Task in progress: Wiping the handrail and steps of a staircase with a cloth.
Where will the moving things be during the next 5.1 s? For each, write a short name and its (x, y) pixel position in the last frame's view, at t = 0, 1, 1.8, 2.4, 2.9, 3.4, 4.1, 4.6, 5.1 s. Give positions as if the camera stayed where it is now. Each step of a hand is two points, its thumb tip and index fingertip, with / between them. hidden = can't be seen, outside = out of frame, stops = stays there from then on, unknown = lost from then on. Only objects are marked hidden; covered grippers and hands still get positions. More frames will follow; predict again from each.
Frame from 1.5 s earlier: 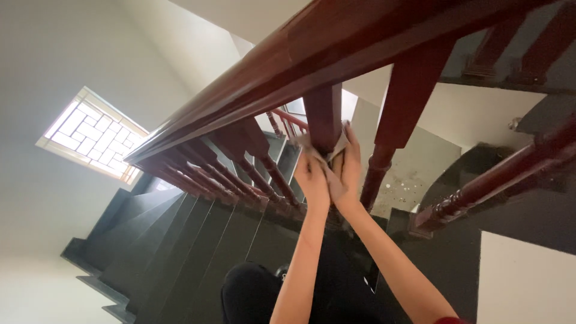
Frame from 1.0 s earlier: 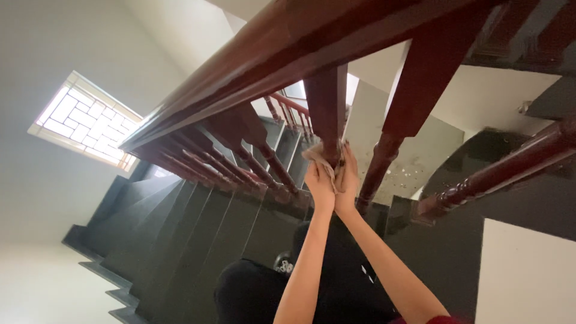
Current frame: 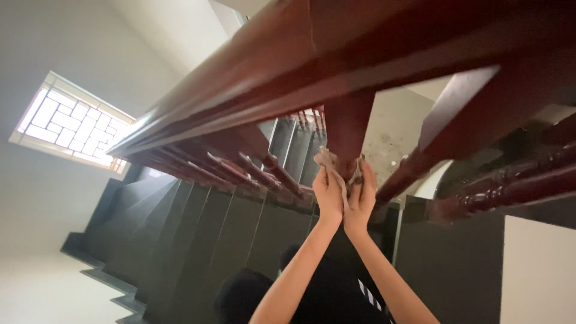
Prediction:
pinkish-beige cloth: (331, 171) (336, 191) (336, 198) (414, 239) (426, 231) (419, 257) (415, 213) (414, 201) (414, 208)
light gray cloth: (357, 173) (352, 198) (350, 195) (443, 238) (480, 235) (481, 233) (458, 225) (469, 221) (451, 231)
left hand: (331, 167)/(338, 178) (336, 181)/(339, 190) (336, 184)/(339, 180) (411, 233)/(416, 220) (431, 249)/(445, 240) (417, 267)/(434, 262) (408, 212)/(413, 198) (422, 210)/(416, 187) (416, 213)/(414, 193)
right hand: (355, 180)/(362, 162) (353, 205)/(355, 194) (346, 201)/(355, 189) (440, 250)/(452, 238) (475, 242)/(494, 234) (479, 245)/(493, 234) (447, 238)/(463, 224) (464, 232)/(476, 217) (449, 244)/(459, 229)

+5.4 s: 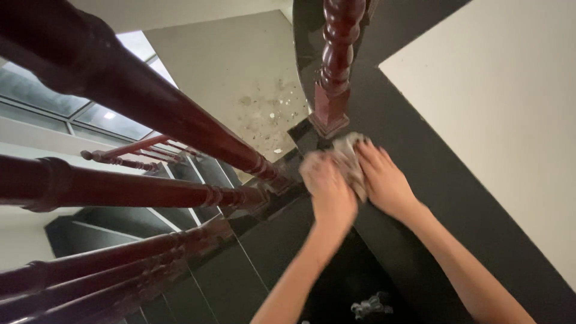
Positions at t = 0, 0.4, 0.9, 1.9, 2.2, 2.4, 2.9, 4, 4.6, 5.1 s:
pinkish-beige cloth: (324, 174) (321, 165) (349, 150) (391, 201) (391, 188) (394, 227) (402, 257) (437, 254) (483, 293) (549, 311)
light gray cloth: (353, 158) (351, 134) (388, 101) (404, 148) (421, 144) (427, 205) (442, 237) (476, 264) (511, 313) outside
left hand: (343, 178)/(330, 155) (352, 172)/(332, 148) (370, 166)/(361, 138) (402, 222)/(401, 188) (405, 207)/(406, 172) (408, 246)/(414, 211) (414, 278)/(423, 240) (446, 285)/(463, 257) outside/(512, 299) outside
right hand: (363, 174)/(358, 149) (354, 149)/(355, 124) (390, 123)/(395, 98) (425, 170)/(414, 148) (429, 179)/(429, 150) (440, 233)/(435, 200) (436, 271)/(448, 234) (461, 293)/(482, 268) outside/(515, 320) outside

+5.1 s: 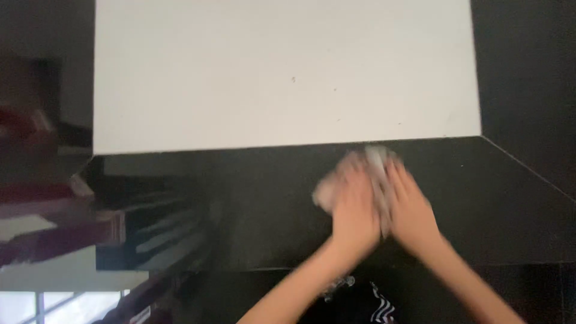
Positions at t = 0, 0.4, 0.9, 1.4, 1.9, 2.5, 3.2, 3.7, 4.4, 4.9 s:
pinkish-beige cloth: (347, 187) (394, 145) (430, 165) (437, 168) (449, 193) (439, 201) (279, 176) (206, 194) (178, 253) (198, 255)
light gray cloth: (381, 169) (435, 130) (471, 148) (474, 150) (483, 153) (485, 150) (348, 119) (236, 126) (181, 217) (232, 246)
left hand: (371, 202)/(359, 170) (422, 157)/(412, 128) (463, 175)/(453, 148) (463, 182)/(457, 157) (466, 211)/(466, 185) (445, 210)/(445, 186) (297, 182)/(278, 161) (230, 194)/(203, 178) (201, 249)/(173, 235) (213, 264)/(205, 247)
right hand: (383, 203)/(381, 175) (435, 154)/(443, 127) (467, 168)/(476, 140) (469, 169)/(478, 141) (476, 178)/(488, 148) (486, 170)/(494, 141) (348, 149)/(348, 118) (250, 151)/(236, 124) (200, 247)/(186, 219) (246, 265)/(223, 248)

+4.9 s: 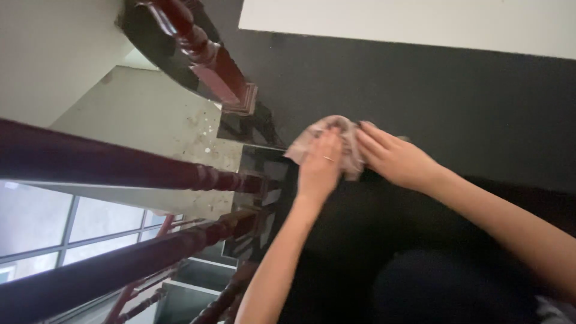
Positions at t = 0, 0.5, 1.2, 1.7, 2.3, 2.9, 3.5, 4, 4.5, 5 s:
pinkish-beige cloth: (326, 145) (309, 149) (472, 175) (339, 154) (275, 147) (409, 154) (433, 162) outside (562, 171) (556, 170)
light gray cloth: (369, 137) (397, 144) (515, 159) (384, 150) (319, 147) (490, 164) (497, 169) outside hidden hidden
left hand: (337, 159)/(338, 135) (316, 161)/(318, 144) (474, 188)/(490, 171) (353, 174)/(361, 147) (282, 150)/(284, 130) (424, 165)/(435, 147) (439, 171)/(457, 151) outside (566, 192)/outside (561, 184)/outside
right hand: (377, 161)/(358, 138) (407, 173)/(404, 138) (514, 186)/(516, 165) (397, 163)/(395, 144) (332, 157)/(326, 136) (502, 179)/(504, 165) (499, 186)/(506, 169) outside outside outside

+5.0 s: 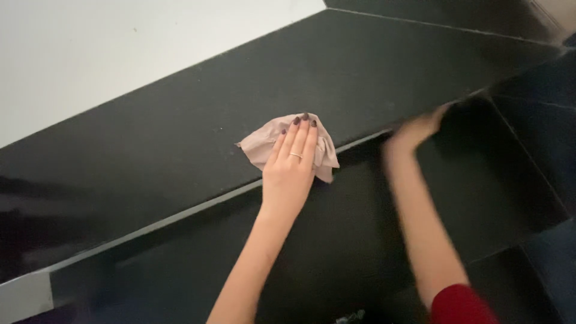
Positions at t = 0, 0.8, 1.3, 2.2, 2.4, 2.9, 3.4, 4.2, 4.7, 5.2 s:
pinkish-beige cloth: (290, 145) (294, 139) (262, 161) (155, 197) (135, 198) (80, 257) hidden hidden hidden hidden
light gray cloth: hidden hidden (348, 163) (178, 155) (171, 145) (135, 231) hidden hidden hidden hidden
left hand: (309, 155)/(311, 126) (314, 151)/(317, 121) (275, 168)/(279, 141) (164, 187)/(141, 167) (137, 188)/(111, 172) (76, 268)/(84, 261) unknown
right hand: (438, 107)/(437, 95) (327, 147)/(355, 130) (327, 171)/(347, 159) (195, 167)/(182, 146) (183, 169)/(169, 147) (136, 236)/(132, 232) unknown

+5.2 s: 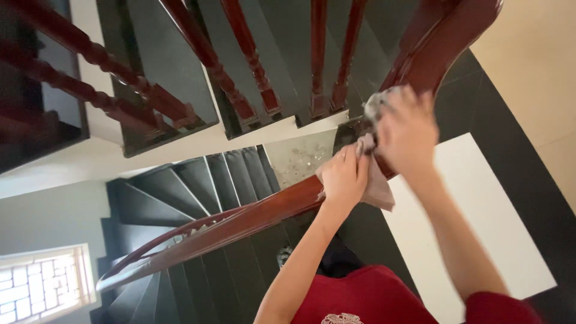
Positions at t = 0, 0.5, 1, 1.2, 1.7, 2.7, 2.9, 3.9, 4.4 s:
pinkish-beige cloth: (358, 175) (359, 176) (335, 187) (343, 187) (305, 202) (305, 201) (243, 221) (245, 221) (297, 194)
light gray cloth: (384, 107) (391, 102) (377, 151) (386, 115) (358, 152) (349, 149) (320, 169) (280, 189) (340, 163)
left hand: (363, 158)/(358, 147) (375, 161)/(366, 142) (356, 191)/(345, 165) (337, 163)/(332, 166) (298, 182)/(299, 191) (301, 193)/(299, 191) (243, 210)/(239, 209) (250, 211)/(239, 208) (324, 208)/(313, 185)
right hand: (383, 125)/(383, 115) (400, 110)/(398, 96) (379, 178)/(373, 155) (391, 129)/(377, 127) (354, 154)/(361, 154) (347, 151)/(351, 152) (311, 182)/(315, 172) (284, 215)/(276, 194) (333, 190)/(337, 165)

